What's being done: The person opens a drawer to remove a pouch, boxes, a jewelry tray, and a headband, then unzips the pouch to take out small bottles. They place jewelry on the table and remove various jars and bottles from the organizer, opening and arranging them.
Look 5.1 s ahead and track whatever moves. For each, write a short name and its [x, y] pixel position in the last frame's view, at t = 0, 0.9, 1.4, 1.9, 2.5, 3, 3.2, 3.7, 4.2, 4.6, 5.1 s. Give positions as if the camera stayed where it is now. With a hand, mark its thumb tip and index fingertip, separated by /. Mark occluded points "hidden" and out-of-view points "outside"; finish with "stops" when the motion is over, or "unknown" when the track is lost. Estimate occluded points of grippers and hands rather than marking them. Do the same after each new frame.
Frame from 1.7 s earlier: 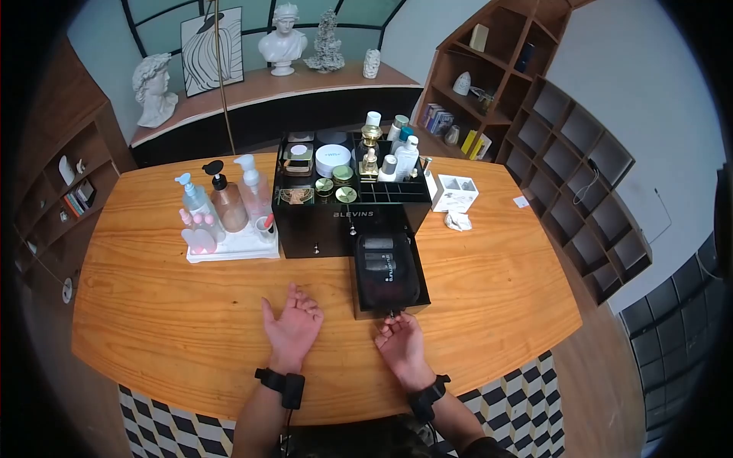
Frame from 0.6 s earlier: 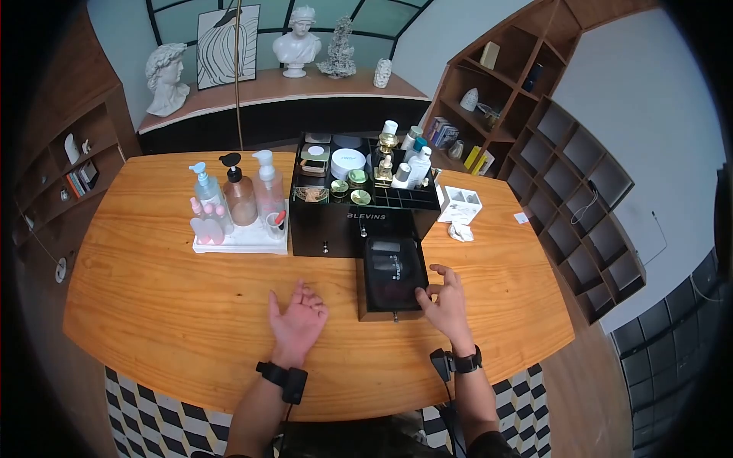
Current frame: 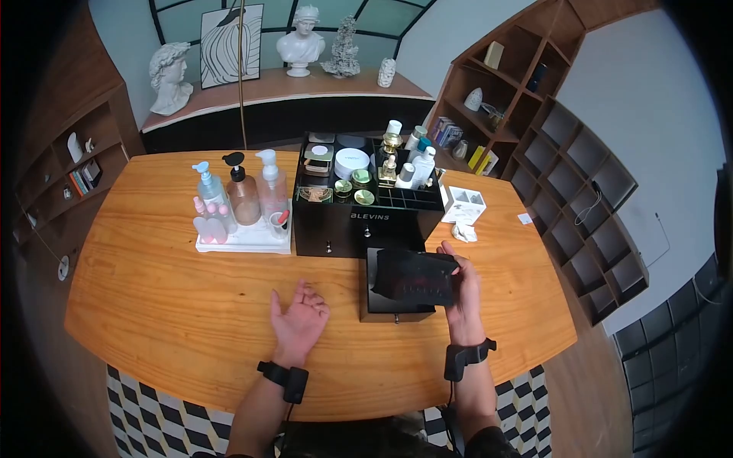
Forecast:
black mesh zip pouch: [416, 277] [379, 378] [387, 377] [387, 377] [387, 377] [384, 373] [383, 369] [382, 372] [383, 369] [368, 360] [370, 361]
black drawer with silver knob: [397, 286] [397, 286] [397, 286] [396, 264] [391, 248] stops
left hand: [274, 287]/[300, 280] [340, 319]/[361, 319] [364, 342]/[378, 339] [365, 346]/[378, 347] [361, 338]/[370, 345] [357, 338]/[361, 341] [350, 339]/[355, 340] [343, 344]/[344, 341] [328, 384]/[325, 382] [348, 402]/[341, 400] [370, 403]/[366, 388]
right hand: [455, 256]/[452, 267] [425, 363]/[428, 374] [416, 339]/[406, 335] [404, 301]/[394, 288] [419, 349]/[412, 310] [410, 404]/[394, 356] [407, 396]/[390, 348] [387, 357]/[393, 342] [387, 345]/[396, 346] [376, 336]/[390, 343] [398, 385]/[410, 388]

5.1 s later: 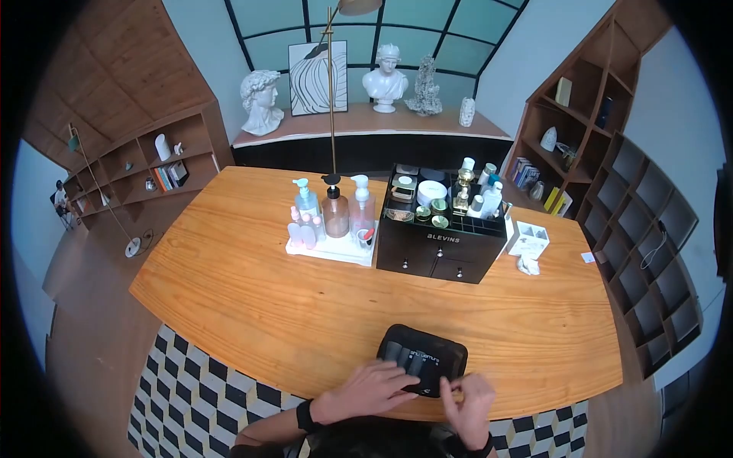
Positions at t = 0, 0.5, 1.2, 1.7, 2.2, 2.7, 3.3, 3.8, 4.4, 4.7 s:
left hand: [413, 396]/[413, 382] [427, 392]/[454, 347] [429, 387]/[447, 342] [429, 387]/[446, 341] [433, 392]/[463, 363] [442, 393]/[452, 365] [435, 391]/[438, 387] [443, 393]/[437, 387] [446, 390]/[440, 388] [439, 403]/[438, 402]
right hand: [441, 384]/[452, 389] [425, 396]/[439, 402] [424, 394]/[430, 396] [429, 393]/[435, 400] [445, 397]/[451, 405] [467, 376]/[476, 379] [465, 375]/[475, 375] [466, 383]/[477, 382] [468, 385]/[477, 385] [471, 372]/[481, 369]

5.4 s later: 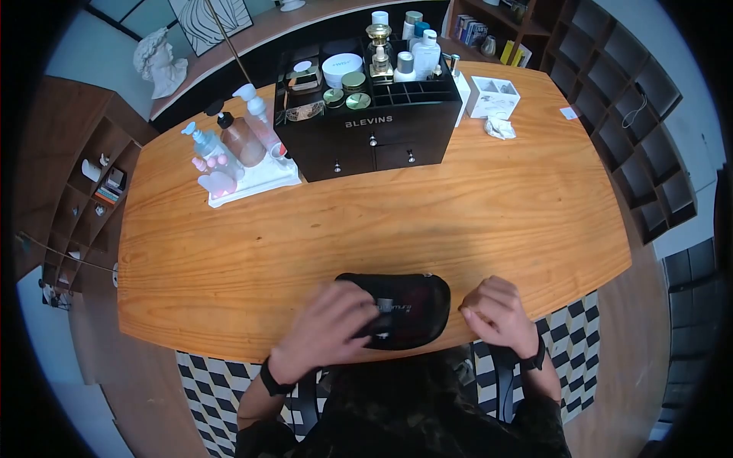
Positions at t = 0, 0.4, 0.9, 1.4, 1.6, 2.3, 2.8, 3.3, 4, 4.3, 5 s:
black mesh zip pouch: [395, 310] [390, 295] [389, 284] [390, 283] [390, 282] [388, 284] [387, 282] [394, 287] [392, 287] [394, 286] [393, 279]
red fabric headband: hidden [408, 308] [414, 281] [466, 261] [536, 220] [526, 229] stops
small foundation bottle with black cap: hidden [383, 302] [383, 302] [383, 302] [383, 302] [383, 302] [386, 308] [389, 313] [522, 219] stops
left hand: [362, 332]/[373, 312] [362, 253]/[365, 250] [337, 241]/[348, 251] [338, 242]/[353, 250] [336, 241]/[351, 248] [340, 245]/[356, 245] [345, 249]/[362, 249] [347, 248]/[360, 245] [346, 249]/[359, 249] [347, 249]/[361, 249] [342, 246]/[354, 244]
right hand: [462, 308]/[469, 310] [420, 312]/[417, 290] [415, 311]/[415, 290] [472, 280]/[481, 245] [534, 230]/[551, 203] [417, 298]/[417, 273] [374, 307]/[371, 279] [383, 325]/[381, 307] [522, 214]/[533, 207] [480, 240]/[491, 220] [352, 317]/[348, 291]

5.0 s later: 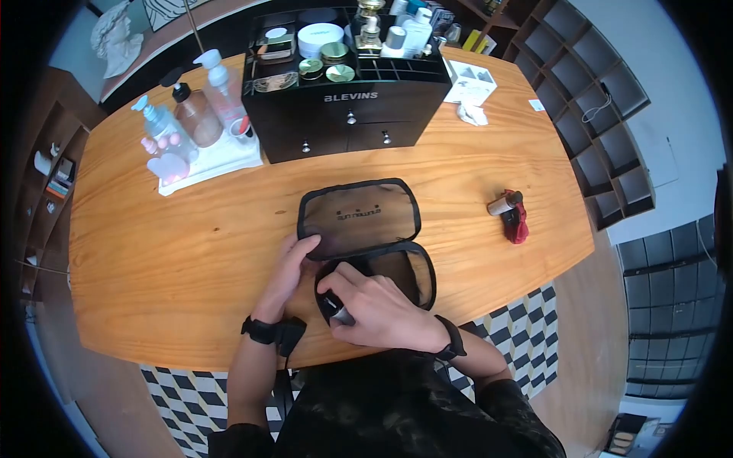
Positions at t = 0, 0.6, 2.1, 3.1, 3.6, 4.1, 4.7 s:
small foundation bottle with black cap: [337, 309] [496, 235] [510, 220] stops
small foundation bottle with black cap: [352, 297] [352, 297] [338, 303] [514, 234] stops
small foundation bottle with black cap: [368, 293] [368, 293] [368, 293] [368, 293] [391, 286] [421, 276] [498, 214]
right hand: [335, 317]/[329, 288] [509, 229]/[517, 221] [338, 317]/[333, 296] [519, 232]/[535, 217] [363, 290]/[355, 276] [425, 292]/[429, 261] [499, 213]/[503, 203]

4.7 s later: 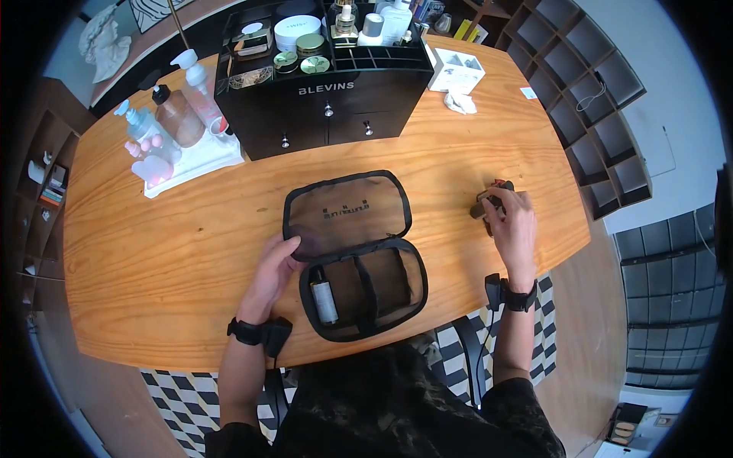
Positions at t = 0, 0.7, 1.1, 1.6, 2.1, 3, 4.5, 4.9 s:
black mesh zip pouch: [359, 273] [362, 272] [363, 272] [363, 273] [366, 272] [376, 292] [459, 199] [459, 199]
black drawer with silver knob: [285, 141] [285, 141] [285, 141] [285, 141] [285, 141] [285, 141] [283, 142] [285, 159]
small foundation bottle with black cap: [323, 298] [321, 302] [390, 278] [490, 236] [495, 222] [511, 226] stops
left hand: [292, 237]/[311, 231] [298, 243]/[314, 233] [299, 243]/[314, 233] [296, 242]/[312, 232] [298, 243]/[313, 230] [286, 249]/[306, 249] [285, 139]/[295, 145] [290, 186]/[303, 193]
right hand: [488, 205]/[492, 193] [321, 300]/[319, 277] [334, 312]/[318, 285] [483, 247]/[508, 225] [490, 225]/[506, 215] [427, 276]/[424, 241] [418, 300]/[418, 296] [414, 297]/[413, 296]

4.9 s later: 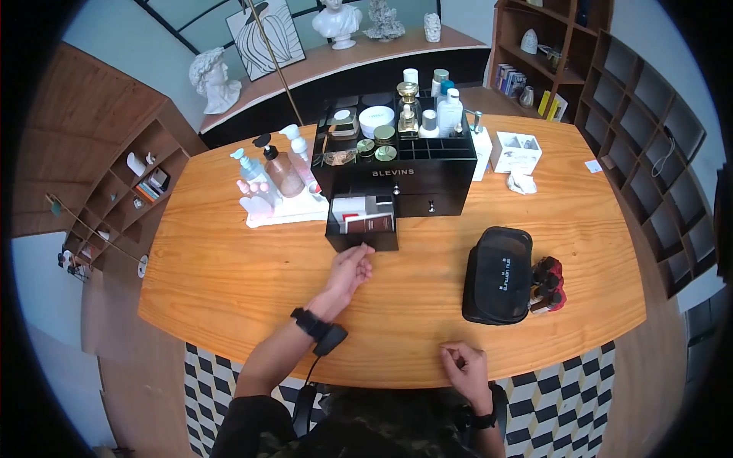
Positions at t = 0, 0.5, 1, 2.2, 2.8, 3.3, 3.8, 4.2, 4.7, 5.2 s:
black drawer with silver knob: [362, 222] [361, 241] stops
brown and white flat box: [369, 223] [369, 223] [369, 262] [360, 275] [373, 337] stops
white square box: [348, 207] [348, 207] [348, 207] [348, 207] [348, 207] [344, 233] [351, 240] [354, 240] [304, 297] [310, 327]
left hand: [363, 244]/[372, 251] [361, 286]/[373, 291] [298, 254]/[303, 271] [283, 248]/[286, 263] [282, 246]/[286, 261] [347, 250]/[341, 218] [343, 255]/[346, 226] [340, 251]/[350, 225] [299, 310]/[292, 276] [316, 346]/[310, 309]
right hand: [443, 351]/[443, 350] [434, 356]/[437, 350] [377, 274]/[381, 260] [379, 286]/[380, 268] [374, 254]/[374, 248] [390, 235]/[387, 229] [388, 243]/[384, 233] [385, 241]/[381, 231] [384, 243]/[381, 234] [384, 249]/[379, 247]

